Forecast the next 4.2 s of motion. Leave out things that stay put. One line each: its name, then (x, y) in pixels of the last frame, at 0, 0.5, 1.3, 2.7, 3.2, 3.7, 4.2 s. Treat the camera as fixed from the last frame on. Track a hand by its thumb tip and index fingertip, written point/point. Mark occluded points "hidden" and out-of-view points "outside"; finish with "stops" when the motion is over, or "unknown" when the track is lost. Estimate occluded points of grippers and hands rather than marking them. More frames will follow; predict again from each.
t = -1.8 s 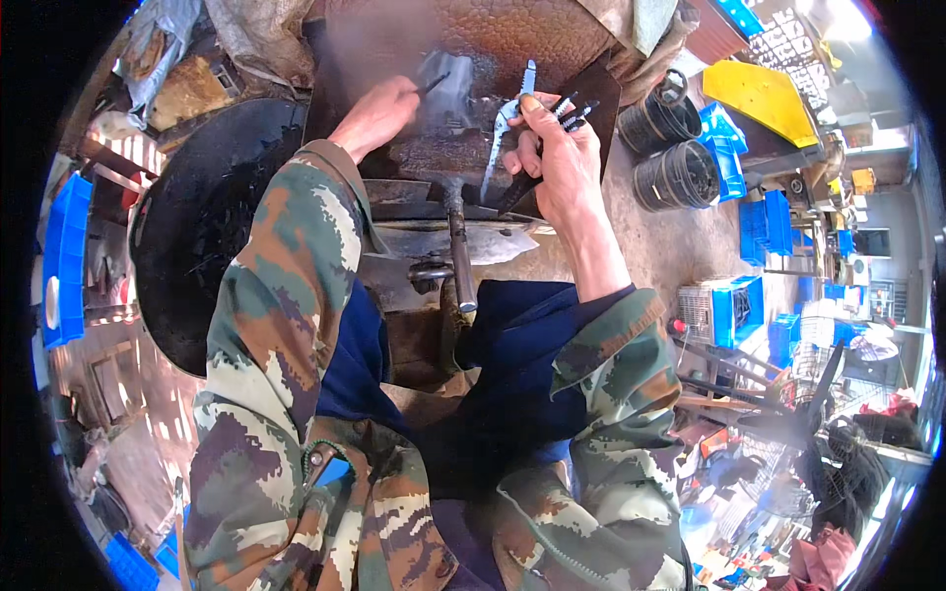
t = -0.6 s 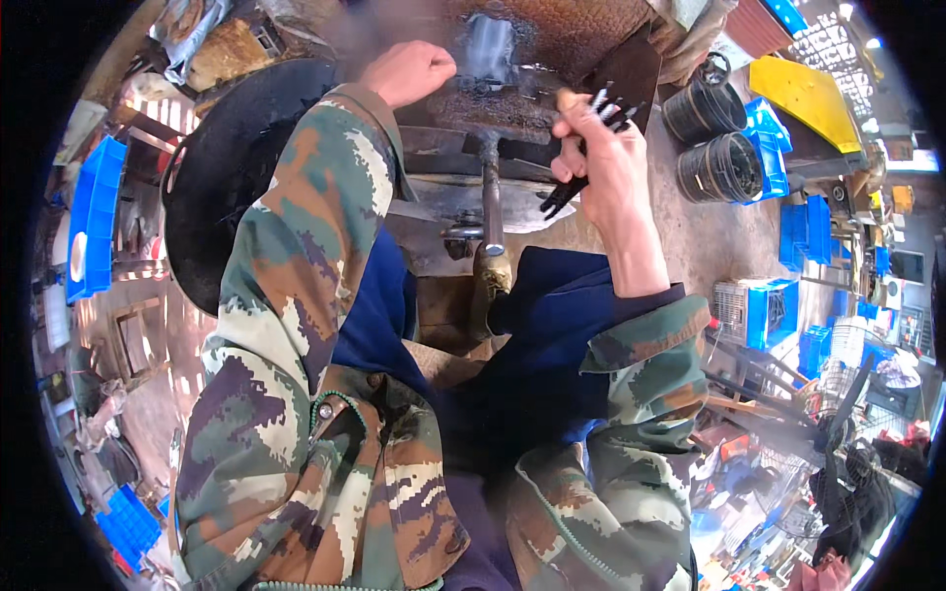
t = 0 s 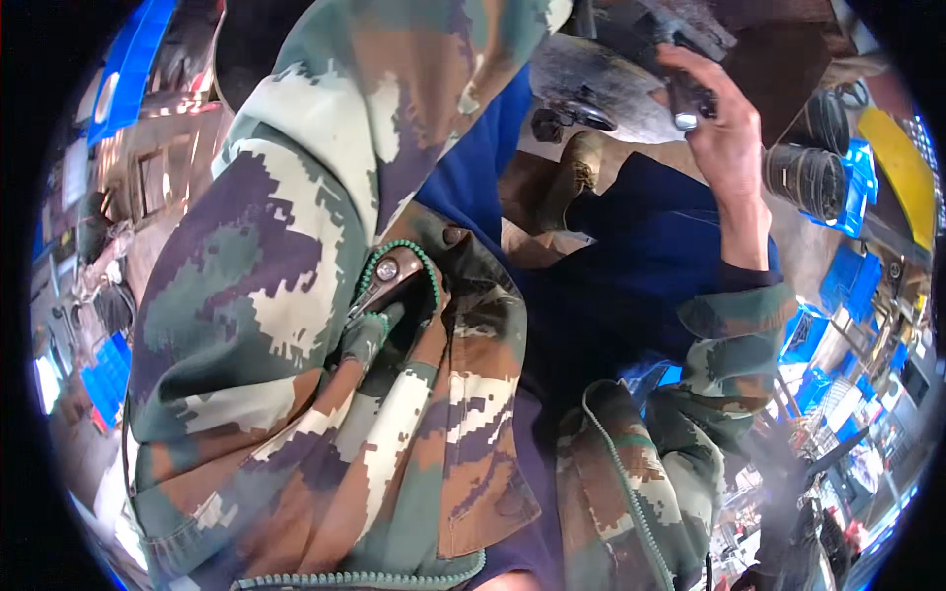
metal press plate with lever handle: (661, 37) outside outside outside outside outside outside
bundle of dark scissor blades: (695, 100) outside outside outside outside (770, 1) outside
steel scissor blade: hidden hidden hidden (310, 44) outside outside hidden
right hand: (676, 96)/(666, 55) outside unknown

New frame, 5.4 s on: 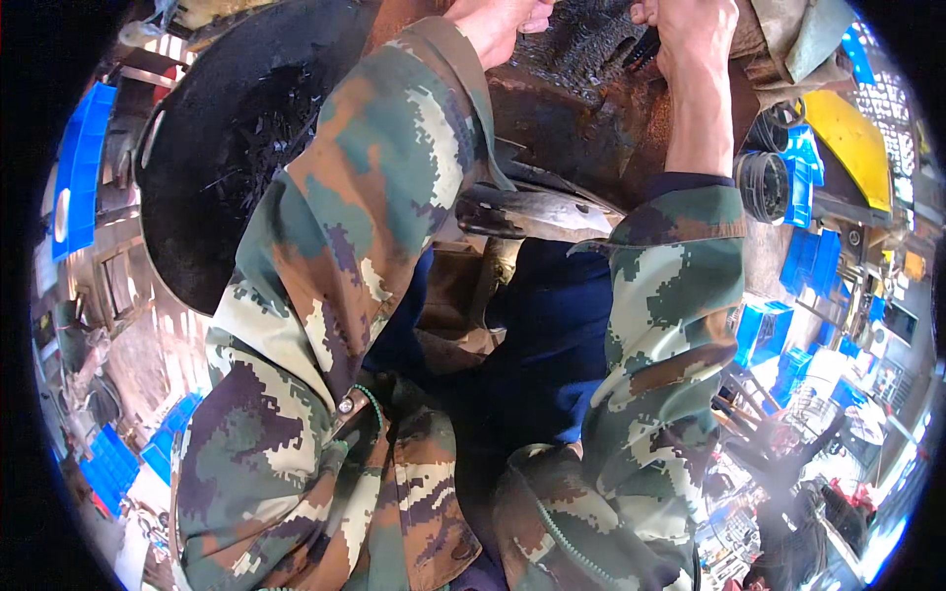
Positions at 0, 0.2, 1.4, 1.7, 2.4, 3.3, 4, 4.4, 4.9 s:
metal press plate with lever handle: (599, 30) (600, 28) (593, 26) (593, 26) (582, 26) (544, 135) stops
bundle of dark scissor blades: (645, 47) (646, 47) (636, 48) (633, 48) (619, 49) (575, 182) (632, 110) (641, 120) (649, 135)
steel scissor blade: hidden hidden hidden hidden hidden (535, 42) (617, 47) (613, 64) (628, 82)
steel scissor blade: hidden hidden hidden hidden hidden (524, 45) (582, 18) (536, 20) (530, 52)
left hand: outside outside outside outside outside/(567, 0) (513, 51)/(505, 47) (587, 40)/(591, 58) (513, 23)/(509, 39) (507, 56)/(513, 54)
right hand: outside outside outside outside outside (563, 200)/(549, 169) (625, 52)/(613, 48) (643, 61)/(628, 61) (673, 70)/(647, 85)

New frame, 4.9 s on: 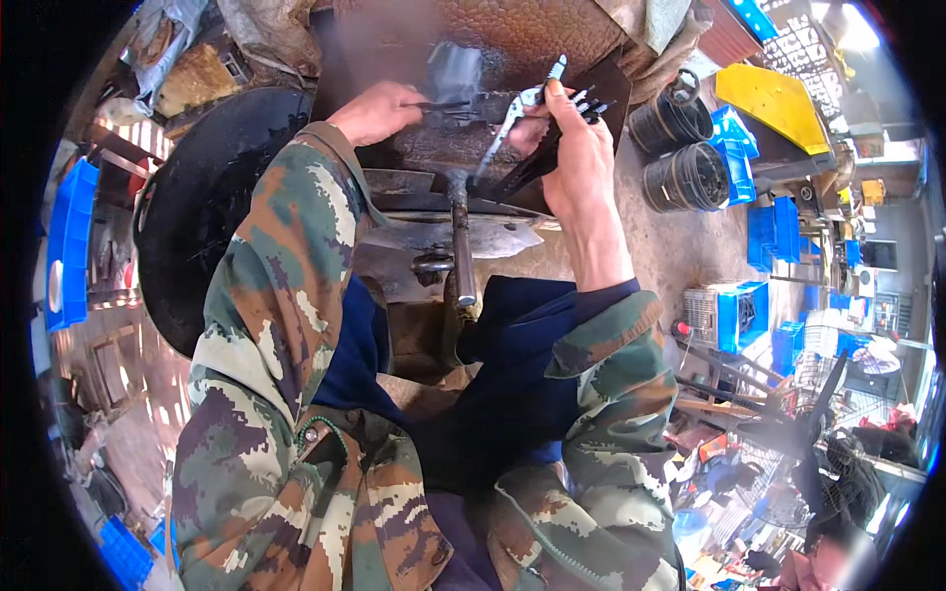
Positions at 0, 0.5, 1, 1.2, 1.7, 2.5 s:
bundle of dark scissor blades: (547, 151) (541, 130) (523, 107) (545, 96) (508, 133) (658, 233)
steel scissor blade: (440, 106) (445, 38) (434, 42) (461, 30) (509, 60) hidden
left hand: (420, 114)/(427, 111) (445, 59)/(452, 68) (452, 47)/(471, 58) (468, 49)/(482, 61) (517, 85)/(516, 81) (569, 87)/(572, 95)
right hand: (554, 86)/(535, 107) (593, 67)/(577, 77) (570, 57)/(548, 67) (537, 59)/(535, 63) (464, 134)/(465, 121) (644, 243)/(640, 250)

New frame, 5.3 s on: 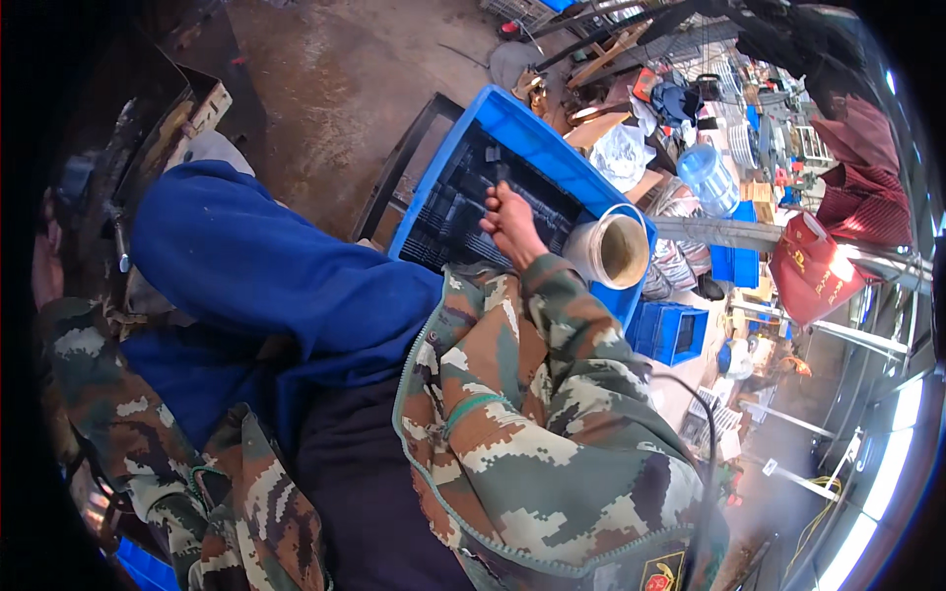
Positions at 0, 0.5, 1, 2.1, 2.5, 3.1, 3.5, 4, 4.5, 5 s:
metal press plate with lever handle: (112, 207) (112, 207) (112, 207) (106, 240) (78, 164) hidden hidden hidden hidden hidden
bundle of dark scissor blades: (498, 170) (470, 180) hidden hidden hidden hidden hidden hidden hidden hidden
right hand: (504, 182)/(492, 192) (471, 162)/(462, 187) (487, 161)/(498, 176) (140, 257)/(115, 270) unknown

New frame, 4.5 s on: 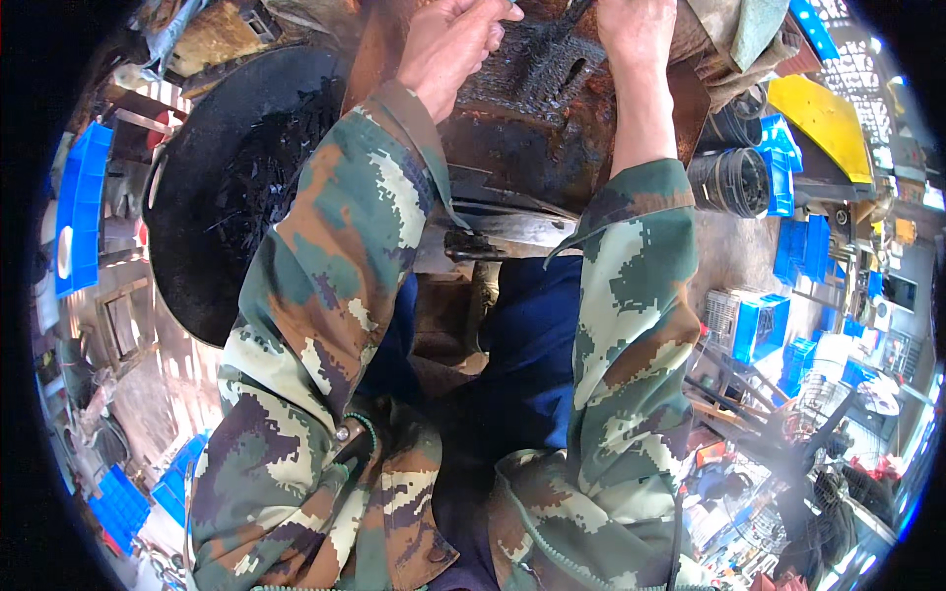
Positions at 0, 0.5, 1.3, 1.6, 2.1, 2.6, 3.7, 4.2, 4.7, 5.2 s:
metal press plate with lever handle: (559, 33) (557, 33) (557, 34) (557, 35) (558, 38) (560, 38) (560, 39) (559, 37) (562, 44) (534, 145)
left hand: (497, 7)/(510, 24) (498, 8)/(511, 25) (499, 9)/(512, 26) (500, 10)/(512, 27) (500, 12)/(513, 29) (503, 12)/(515, 30) (505, 13)/(517, 30) (511, 12)/(518, 27) (521, 12)/(535, 23) (503, 30)/(500, 37)
right hand: outside outside outside outside outside outside outside outside outside (533, 179)/(536, 149)

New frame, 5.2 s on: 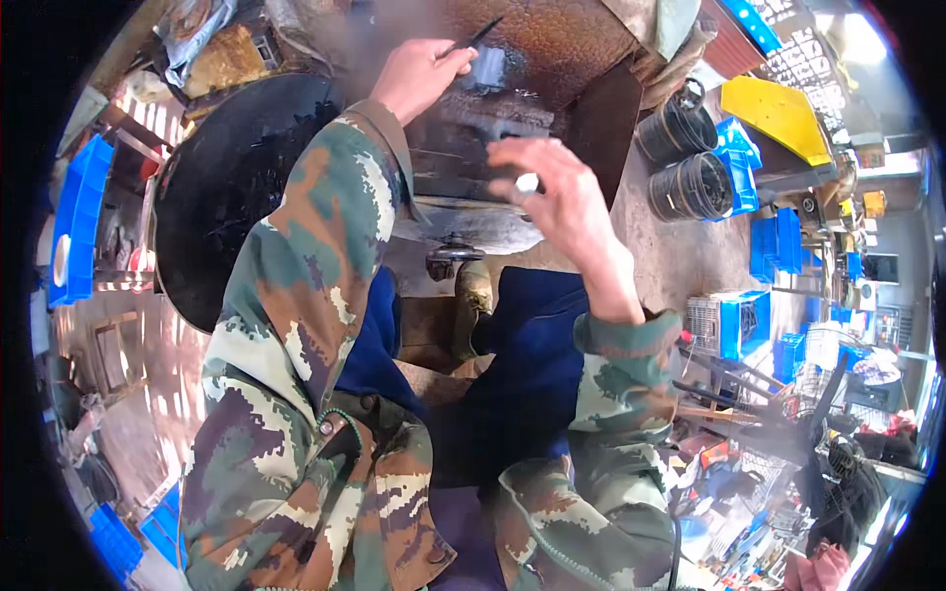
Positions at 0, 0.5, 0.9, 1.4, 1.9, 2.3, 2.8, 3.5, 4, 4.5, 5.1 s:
metal press plate with lever handle: (495, 148) (486, 170) (486, 170) (486, 170) (486, 170) (486, 170) (486, 170) (481, 169) (507, 120) (515, 68) (521, 48)
steel scissor blade: (473, 40) (460, 95) (509, 72) (535, 99) (528, 122) (534, 124) (554, 124) hidden hidden hidden hidden
steel scissor blade: hidden hidden (481, 57) (480, 61) (471, 104) (464, 108) (465, 107) hidden hidden hidden hidden
left hand: (464, 54)/(462, 61) (445, 102)/(440, 96) (483, 72)/(482, 86) (471, 71)/(476, 85) (448, 109)/(457, 107) (439, 110)/(456, 105) (437, 100)/(442, 97) (432, 75)/(422, 78) (446, 13)/(436, 21) (445, 5)/(441, 13) (258, 194)/(260, 190)
right hand: (498, 184)/(498, 156) (520, 224)/(494, 201) (542, 107)/(538, 96) (550, 95)/(540, 87) (548, 109)/(535, 103) (554, 111)/(540, 103) (539, 113)/(532, 111) (502, 243)/(471, 213) (538, 33)/(541, 35) outside outside/(549, 4)

